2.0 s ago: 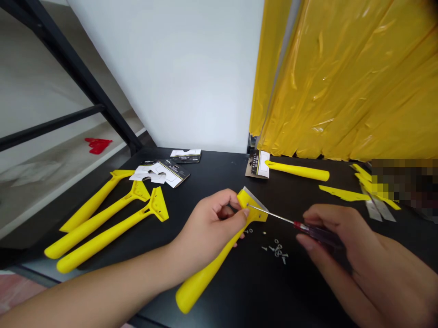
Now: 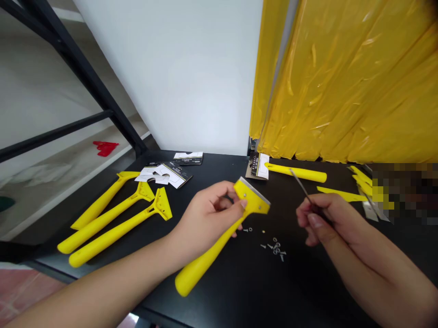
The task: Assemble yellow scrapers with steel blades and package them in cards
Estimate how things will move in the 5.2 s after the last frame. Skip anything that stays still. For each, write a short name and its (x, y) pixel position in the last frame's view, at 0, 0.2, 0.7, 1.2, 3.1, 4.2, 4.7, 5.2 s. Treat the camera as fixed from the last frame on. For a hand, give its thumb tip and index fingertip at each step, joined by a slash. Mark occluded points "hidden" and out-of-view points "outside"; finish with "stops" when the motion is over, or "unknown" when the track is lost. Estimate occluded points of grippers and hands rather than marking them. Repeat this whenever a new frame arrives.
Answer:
yellow scraper with steel blade: (219, 241) (238, 269) (253, 234) (260, 214) (292, 184) (288, 183) (285, 182) (280, 187)
screwdriver with dark red handle: (311, 202) (295, 216) (314, 205) (318, 197) (374, 187) (370, 182) (352, 183) (352, 189)
black and white packaging card: (188, 159) (188, 159) (192, 156) (194, 137) (241, 177) (239, 174) (239, 168) (233, 184)
left hand: (253, 205)/(243, 209) (285, 237)/(268, 238) (200, 165)/(199, 149) (204, 145)/(202, 134) (217, 155)/(236, 160) (231, 169)/(227, 159) (236, 174)/(230, 160) (224, 168)/(223, 162)
right hand: (304, 218)/(298, 217) (284, 240)/(293, 249) (298, 212)/(297, 229) (304, 200)/(302, 218) (331, 195)/(332, 204) (329, 191)/(325, 196) (321, 185)/(321, 196) (320, 195)/(318, 200)

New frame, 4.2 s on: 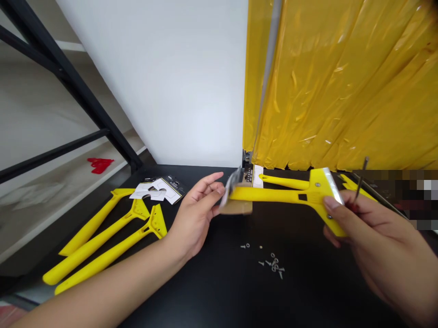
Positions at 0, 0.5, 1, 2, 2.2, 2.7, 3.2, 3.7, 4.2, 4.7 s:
yellow scraper with steel blade: (282, 196) (278, 196) (275, 200) (277, 201) (273, 214) (257, 239) (243, 254) (231, 248) (229, 249) (218, 246)
screwdriver with dark red handle: (357, 195) (340, 197) (341, 201) (354, 206) (348, 203) (325, 220) (315, 228) (315, 226) (324, 220) (321, 225)
black and white packaging card: (234, 191) (233, 185) (228, 201) (249, 212) (254, 232) (265, 250) (270, 248) (261, 223) (264, 221) (242, 197)
left hand: (226, 186)/(222, 175) (231, 190)/(225, 175) (220, 184)/(218, 177) (244, 202)/(244, 185) (252, 222)/(256, 223) (262, 243)/(272, 228) (266, 230)/(266, 227) (258, 217)/(258, 219) (251, 208)/(255, 226) (236, 195)/(232, 203)
right hand: (320, 204)/(318, 209) (311, 200)/(314, 209) (312, 209)/(312, 212) (318, 207)/(314, 209) (315, 207)/(311, 212) (295, 218)/(299, 243) (292, 227)/(269, 229) (282, 229)/(290, 246) (295, 217)/(296, 232) (290, 219)/(276, 223)

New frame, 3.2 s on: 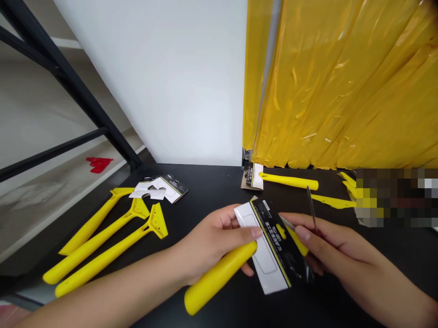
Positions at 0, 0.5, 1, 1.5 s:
yellow scraper with steel blade: (243, 252) (231, 246) (229, 248) (218, 244)
screwdriver with dark red handle: (315, 226) (315, 224) (324, 218) (321, 223)
black and white packaging card: (270, 246) (261, 221) (264, 219) (242, 196)
left hand: (267, 228)/(266, 225) (258, 216)/(258, 217) (251, 206)/(255, 225) (236, 194)/(232, 202)
right hand: (292, 225)/(269, 227) (283, 227)/(291, 245) (296, 215)/(296, 230) (291, 217)/(276, 221)

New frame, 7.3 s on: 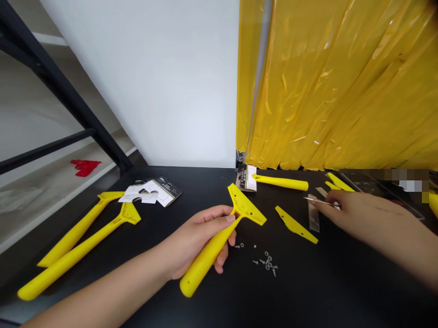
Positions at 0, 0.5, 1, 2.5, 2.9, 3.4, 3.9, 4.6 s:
screwdriver with dark red handle: (333, 205) (335, 211) (316, 219) (304, 229) (306, 224) (307, 230) (295, 253) (279, 264)
yellow scraper handle: (218, 242) (217, 249) (213, 280) (211, 300) (210, 294) (211, 294) (219, 304) (217, 310)
steel blade strip: (313, 213) (331, 217) (297, 226) (259, 263) (255, 254) (256, 254) (262, 269) (257, 252)
yellow clamp plate: (296, 225) (296, 225) (296, 225) (289, 221) (291, 224) (289, 236) (271, 264) (266, 267)
left hand: (237, 216)/(235, 226) (240, 220)/(235, 233) (253, 241)/(250, 255) (258, 247)/(258, 272) (253, 239)/(253, 260) (253, 239)/(255, 263) (262, 248)/(262, 268) (264, 250)/(264, 270)
right hand: (311, 201)/(326, 207) (324, 216)/(332, 218) (288, 222)/(307, 240) (287, 228)/(293, 230) (287, 231)/(300, 232) (283, 227)/(294, 242) (263, 256)/(278, 274) (259, 272)/(261, 279)

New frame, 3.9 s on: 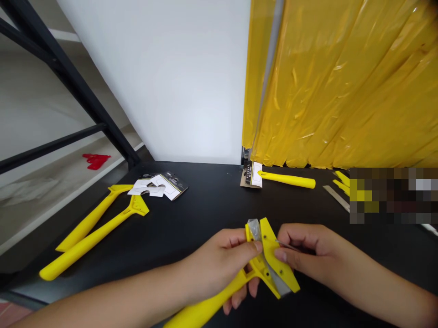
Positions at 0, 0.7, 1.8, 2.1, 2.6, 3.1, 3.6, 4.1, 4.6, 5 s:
screwdriver with dark red handle: (301, 247) (284, 257) (287, 263) (315, 256) (319, 236) (312, 245) (300, 265) (293, 245) (303, 226) (308, 231)
yellow scraper handle: (224, 292) (223, 298) (225, 303) (243, 254) (269, 222) (235, 276) (220, 271) (223, 266) (223, 268) (236, 275)
steel blade strip: (267, 261) (262, 245) (276, 261) (268, 243) (285, 213) (266, 221) (249, 210) (250, 212) (245, 207) (261, 220)
yellow clamp plate: (277, 256) (272, 259) (271, 270) (256, 242) (277, 220) (262, 232) (246, 220) (248, 222) (243, 217) (259, 233)
left hand: (267, 242)/(267, 261) (270, 244)/(269, 263) (277, 256)/(272, 275) (267, 254)/(266, 262) (258, 238)/(272, 197) (267, 226)/(268, 262) (252, 213)/(246, 244) (251, 215)/(246, 244) (245, 213)/(245, 247) (255, 226)/(259, 265)
right hand: (269, 249)/(283, 268) (265, 264)/(266, 271) (262, 267)/(285, 275) (282, 263)/(299, 280) (288, 235)/(300, 252) (282, 237)/(283, 262) (291, 253)/(269, 256) (280, 242)/(281, 248) (275, 228)/(282, 240) (282, 231)/(282, 244)

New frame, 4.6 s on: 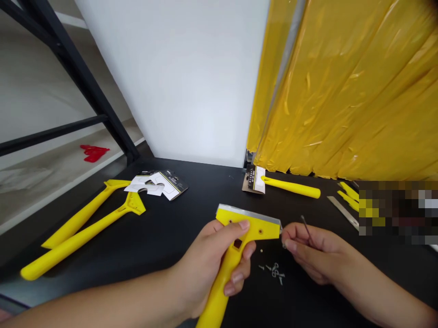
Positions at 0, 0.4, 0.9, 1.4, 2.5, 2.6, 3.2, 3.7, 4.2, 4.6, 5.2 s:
screwdriver with dark red handle: (311, 240) (317, 246) (321, 248) (313, 245) (317, 237) (313, 241) (308, 241) (322, 239) (323, 238) (320, 237) (319, 238)
yellow scraper handle: (224, 281) (237, 290) (233, 281) (223, 279) (219, 271) (218, 272) (217, 274) stops
steel blade strip: (250, 214) (267, 230) (258, 221) (246, 212) (237, 203) stops
yellow clamp plate: (247, 225) (264, 244) (256, 234) (244, 223) (236, 213) stops
small metal washer: hidden hidden hidden hidden hidden hidden (278, 272) (288, 265) (288, 271) stops
small metal screw: hidden hidden hidden hidden hidden (283, 274) (282, 273) (289, 264) (290, 263) (289, 259) (288, 257)
left hand: (249, 221)/(249, 259) (260, 236)/(264, 280) (257, 227)/(259, 267) (246, 219)/(246, 258) (241, 209)/(239, 241) (242, 209)/(239, 241) (243, 211)/(240, 241) stops
right hand: (280, 239)/(286, 252) (290, 244)/(286, 257) (300, 251)/(315, 280) (307, 231)/(288, 242) (308, 215)/(314, 221) (303, 220)/(310, 224) (300, 222)/(304, 226) (313, 219)/(316, 220) (316, 219)/(318, 219) (313, 221)/(314, 221) (310, 217)/(316, 216)

